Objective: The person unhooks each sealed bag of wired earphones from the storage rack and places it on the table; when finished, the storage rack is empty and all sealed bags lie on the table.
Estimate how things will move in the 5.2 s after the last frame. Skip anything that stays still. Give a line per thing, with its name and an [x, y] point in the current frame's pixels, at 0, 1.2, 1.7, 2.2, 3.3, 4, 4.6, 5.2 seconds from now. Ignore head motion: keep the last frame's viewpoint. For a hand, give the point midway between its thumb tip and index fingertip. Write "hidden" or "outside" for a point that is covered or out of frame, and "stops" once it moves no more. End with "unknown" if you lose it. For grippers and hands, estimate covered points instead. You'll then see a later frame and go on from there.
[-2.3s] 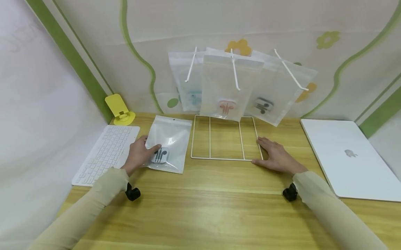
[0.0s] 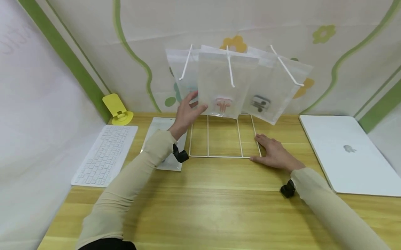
clear bag of pink earphones: [226, 85] [230, 92] [231, 96] [233, 108] [201, 142] [163, 183] [149, 214] [143, 220]
left hand: [203, 97] [221, 107] [218, 113] [217, 125] [185, 159] [149, 199] [132, 234] [129, 238]

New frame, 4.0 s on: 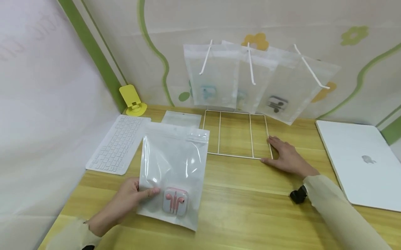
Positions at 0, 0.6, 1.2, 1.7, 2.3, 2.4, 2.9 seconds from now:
clear bag of pink earphones: [174, 176] [157, 204] [151, 209] stops
left hand: [159, 190] [140, 221] [137, 225] [134, 223] [125, 185] [127, 176] unknown

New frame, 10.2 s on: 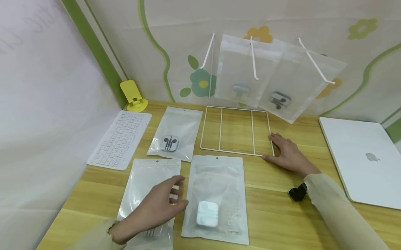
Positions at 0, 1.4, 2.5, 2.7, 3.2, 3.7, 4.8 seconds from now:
left hand: [188, 191] [211, 140] [211, 139] [209, 139] [205, 141] stops

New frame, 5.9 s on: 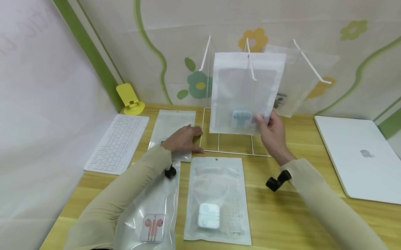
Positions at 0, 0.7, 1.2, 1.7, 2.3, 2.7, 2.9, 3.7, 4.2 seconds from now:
frosted bag of light blue earphones: [246, 94] [251, 119] [253, 126] [271, 152] [297, 190] [288, 203] [288, 205] [284, 209] [283, 209]
right hand: [259, 113] [269, 140] [276, 150] [292, 174] [322, 210] [314, 220] [313, 221] [310, 231] [311, 237]

